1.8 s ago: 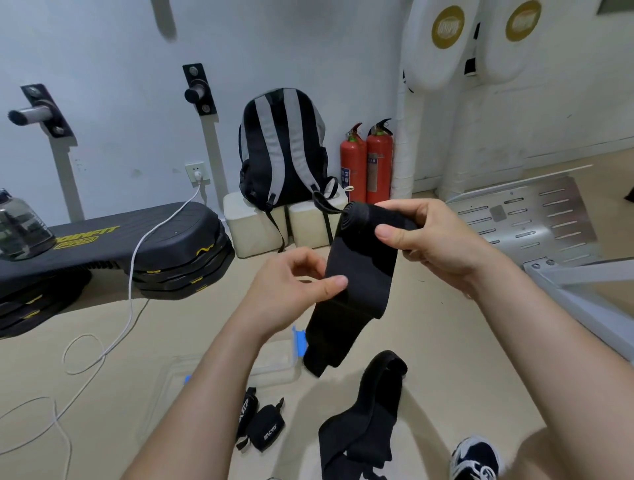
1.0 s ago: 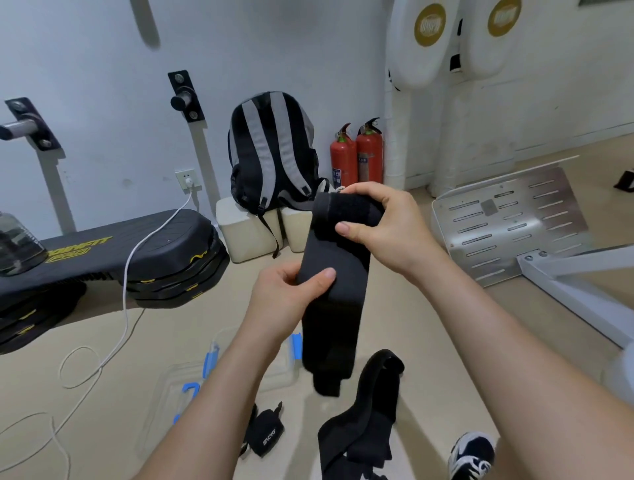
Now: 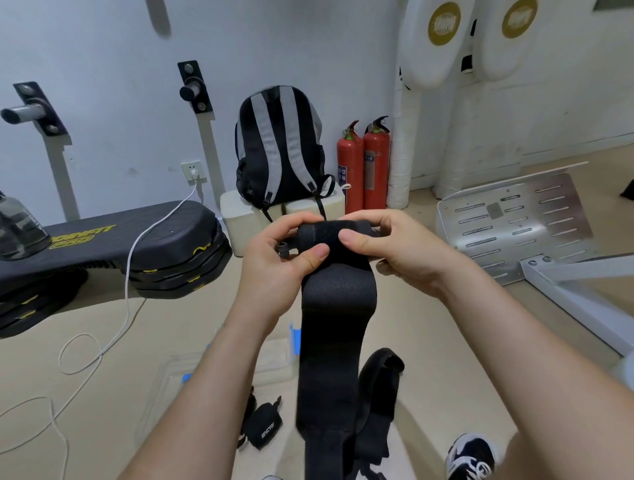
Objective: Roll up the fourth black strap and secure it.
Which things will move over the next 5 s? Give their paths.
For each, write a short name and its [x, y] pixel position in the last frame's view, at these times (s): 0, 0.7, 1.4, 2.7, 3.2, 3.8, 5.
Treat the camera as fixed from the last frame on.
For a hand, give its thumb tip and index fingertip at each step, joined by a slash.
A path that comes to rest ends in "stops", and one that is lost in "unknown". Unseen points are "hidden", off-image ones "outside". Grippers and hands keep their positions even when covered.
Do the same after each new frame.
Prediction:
black wrist strap with yellow lettering: [337, 282] [329, 265] [335, 270] [343, 256] [337, 297] [311, 270] [370, 309]
left hand: [327, 247]/[327, 221] [308, 234]/[303, 211] [333, 241]/[324, 219] [336, 263]/[337, 238] [328, 247]/[335, 272] [301, 253]/[302, 258] [365, 312]/[375, 306]
right hand: [336, 236]/[328, 235] [331, 242]/[340, 227] [330, 247]/[329, 229] [362, 252]/[350, 216] [360, 255]/[341, 211] [334, 269]/[303, 224] [340, 246]/[330, 213]

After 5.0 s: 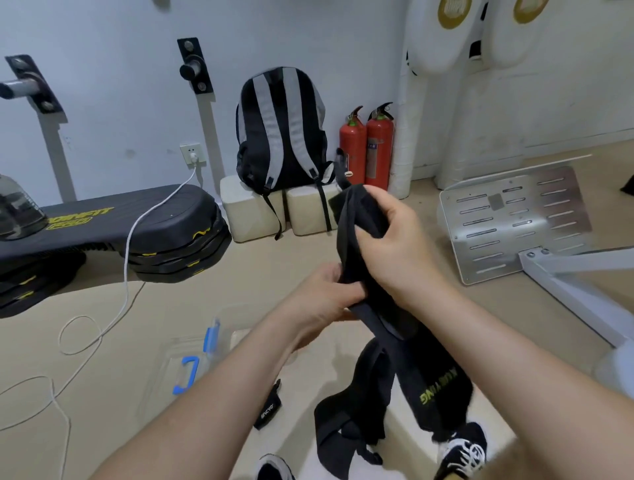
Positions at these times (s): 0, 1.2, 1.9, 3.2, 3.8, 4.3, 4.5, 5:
black wrist strap with yellow lettering: [376, 292] [381, 292] [381, 287] [374, 280] [356, 266] [346, 242] [368, 254] [354, 262]
left hand: [370, 294]/[381, 289] [364, 283]/[382, 283] [391, 313]/[381, 269] [373, 349]/[386, 288] [361, 232]/[339, 179] [356, 253]/[348, 169] [369, 274]/[367, 180] [350, 226]/[338, 195]
right hand: [348, 228]/[339, 194] [369, 227]/[374, 202] [372, 225]/[374, 207] [366, 210]/[378, 195] [343, 247]/[351, 213] [348, 206]/[346, 251] [348, 220]/[348, 245] [353, 246]/[335, 228]

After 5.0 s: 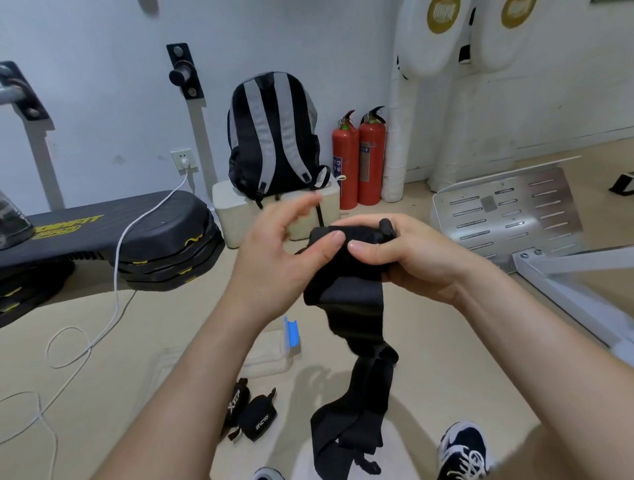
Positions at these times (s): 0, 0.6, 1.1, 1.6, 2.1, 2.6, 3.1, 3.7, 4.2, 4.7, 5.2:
black wrist strap with yellow lettering: [347, 272] [323, 247] [339, 264] [340, 260] [331, 270] [366, 238] [355, 248] [345, 274] [340, 277] [314, 314] [318, 297]
left hand: [341, 235]/[329, 203] [300, 203]/[305, 211] [322, 240]/[314, 209] [329, 261]/[332, 222] [327, 277]/[345, 244] [323, 260]/[333, 240] [341, 269]/[328, 258] [338, 266]/[326, 282] [329, 268]/[338, 265] [318, 282]/[306, 277] [316, 282]/[309, 275]
right hand: [345, 255]/[326, 237] [332, 245]/[332, 256] [335, 246]/[329, 256] [346, 218]/[340, 231] [335, 278]/[338, 231] [366, 265]/[355, 233] [344, 263]/[338, 236] [349, 269]/[340, 253] [333, 251]/[329, 195] [323, 299]/[311, 274] [326, 307]/[331, 310]

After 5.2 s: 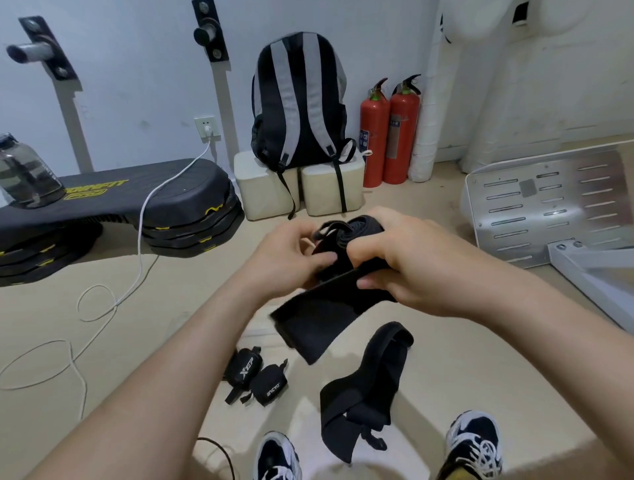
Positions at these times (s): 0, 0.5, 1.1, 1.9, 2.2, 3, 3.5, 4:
black wrist strap with yellow lettering: [339, 272] [331, 265] [347, 263] [366, 244] [369, 250] [384, 269] [367, 271] [388, 257]
left hand: [337, 256]/[330, 249] [309, 252]/[312, 244] [316, 275]/[311, 267] [338, 276]/[338, 275] [355, 293]/[341, 272] [393, 246]/[385, 215] [363, 189]/[375, 215] [367, 200]/[388, 201]
right hand: [348, 283]/[355, 286] [362, 281]/[363, 279] [359, 279]/[359, 270] [385, 238]/[360, 146] [395, 229]/[375, 113] [374, 222]/[368, 181] [360, 246]/[348, 196] [387, 209]/[370, 194]

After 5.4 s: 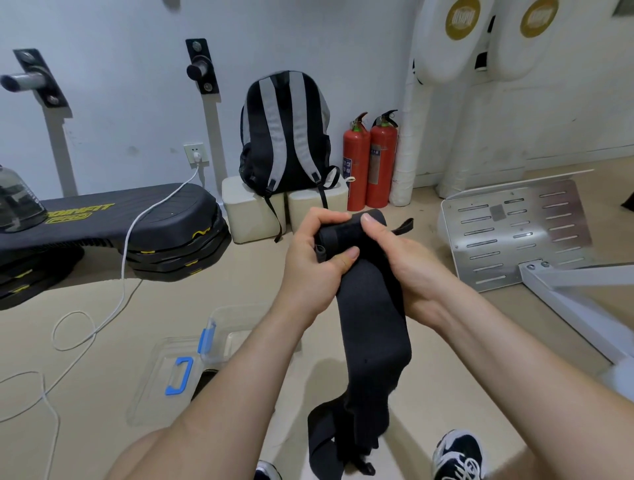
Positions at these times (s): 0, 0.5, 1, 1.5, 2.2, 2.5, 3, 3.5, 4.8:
black wrist strap with yellow lettering: [367, 282] [369, 289] [371, 295] [375, 280] [344, 268] [343, 272] [343, 269] [340, 295] [352, 259]
left hand: [354, 250]/[351, 223] [363, 261]/[327, 247] [358, 261]/[328, 248] [358, 255]/[346, 247] [340, 239]/[325, 223] [334, 245]/[321, 212] [352, 280]/[355, 233] [344, 295]/[365, 240] [312, 304]/[348, 257]
right hand: [359, 219]/[341, 241] [350, 242]/[351, 262] [351, 273]/[353, 262] [353, 242]/[358, 259] [352, 263]/[345, 265] [337, 257]/[336, 259] [349, 242]/[353, 213] [346, 270]/[334, 278] [348, 242]/[352, 201]

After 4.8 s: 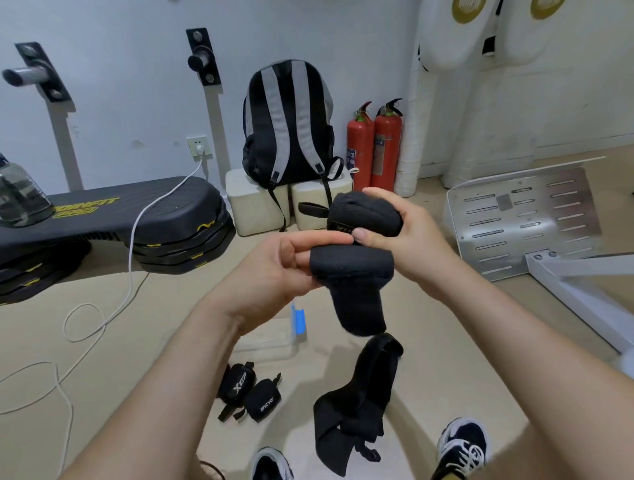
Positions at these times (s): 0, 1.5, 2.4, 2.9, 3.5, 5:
black wrist strap with yellow lettering: [357, 247] [328, 228] [345, 246] [353, 249] [362, 257] [350, 266]
left hand: [318, 292]/[353, 245] [345, 274]/[340, 246] [329, 241]/[343, 224] [339, 246]/[349, 233] [340, 244]/[346, 237] [326, 227]/[338, 228]
right hand: [353, 231]/[357, 189] [338, 249]/[340, 235] [359, 264]/[336, 221] [350, 252]/[346, 223] [357, 219]/[341, 241] [344, 254]/[338, 244]

